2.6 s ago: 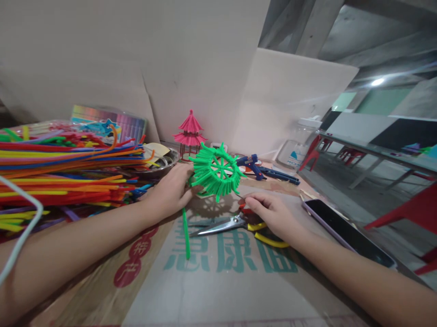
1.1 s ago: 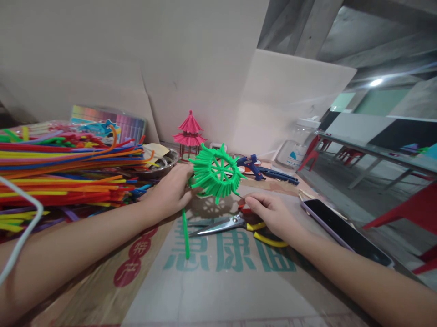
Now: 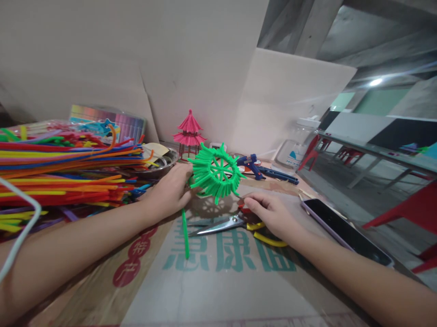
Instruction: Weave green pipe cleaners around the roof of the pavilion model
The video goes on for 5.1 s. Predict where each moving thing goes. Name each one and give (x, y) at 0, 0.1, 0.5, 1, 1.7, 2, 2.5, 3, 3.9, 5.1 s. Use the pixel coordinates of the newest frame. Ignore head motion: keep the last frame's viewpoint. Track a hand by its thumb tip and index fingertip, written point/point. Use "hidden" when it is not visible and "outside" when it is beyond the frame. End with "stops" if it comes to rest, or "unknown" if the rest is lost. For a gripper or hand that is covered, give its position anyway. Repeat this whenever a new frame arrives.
thin brown stick: (240, 197) (240, 197) (238, 198) (245, 206) (250, 208) (250, 208) (247, 198) (244, 199) stops
left hand: (195, 186)/(199, 177) (195, 186)/(199, 177) (196, 185)/(198, 178) (198, 184)/(200, 179) (197, 186)/(201, 177) (197, 186)/(200, 179) (192, 187)/(197, 182) (185, 190)/(190, 185) (187, 191)/(195, 183) (186, 191)/(191, 187)
right hand: (242, 200)/(240, 210) (243, 199)/(240, 209) (241, 201)/(239, 212) (240, 209)/(237, 209) (244, 211)/(242, 215) (241, 210)/(241, 213) (247, 204)/(240, 204) (244, 203)/(242, 210) stops

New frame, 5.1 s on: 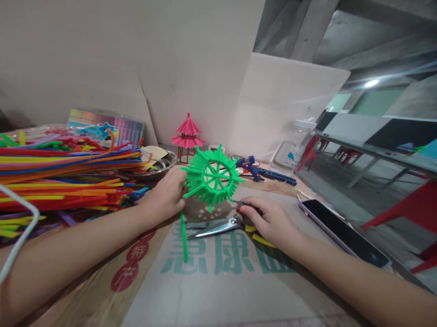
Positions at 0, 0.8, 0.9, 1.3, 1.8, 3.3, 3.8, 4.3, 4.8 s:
left hand: (185, 194)/(190, 189) (197, 189)/(193, 188) (199, 189)/(194, 187) (201, 188)/(197, 182) (193, 189)/(197, 182) (196, 189)/(198, 182) (196, 189)/(198, 181) (188, 191)/(190, 189) (185, 193)/(191, 188)
right hand: (241, 206)/(237, 213) (243, 203)/(238, 207) (243, 203)/(238, 203) (242, 204)/(237, 202) (241, 206)/(233, 201) (240, 204)/(237, 210) stops

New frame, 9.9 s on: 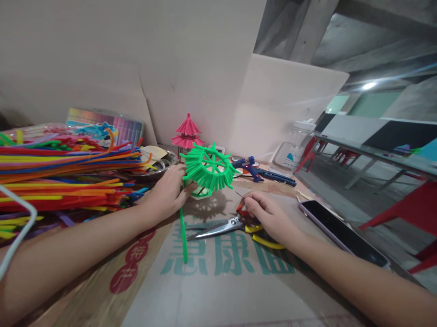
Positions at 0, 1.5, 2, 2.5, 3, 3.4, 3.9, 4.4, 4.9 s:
left hand: (195, 184)/(195, 179) (198, 187)/(199, 174) (196, 184)/(199, 173) (197, 183)/(199, 174) (196, 182)/(198, 171) (197, 181)/(201, 165) stops
right hand: (243, 198)/(243, 210) (241, 202)/(237, 210) (239, 203)/(235, 213) (239, 202)/(236, 212) (240, 200)/(238, 209) (243, 199)/(235, 206) (242, 200)/(238, 210) stops

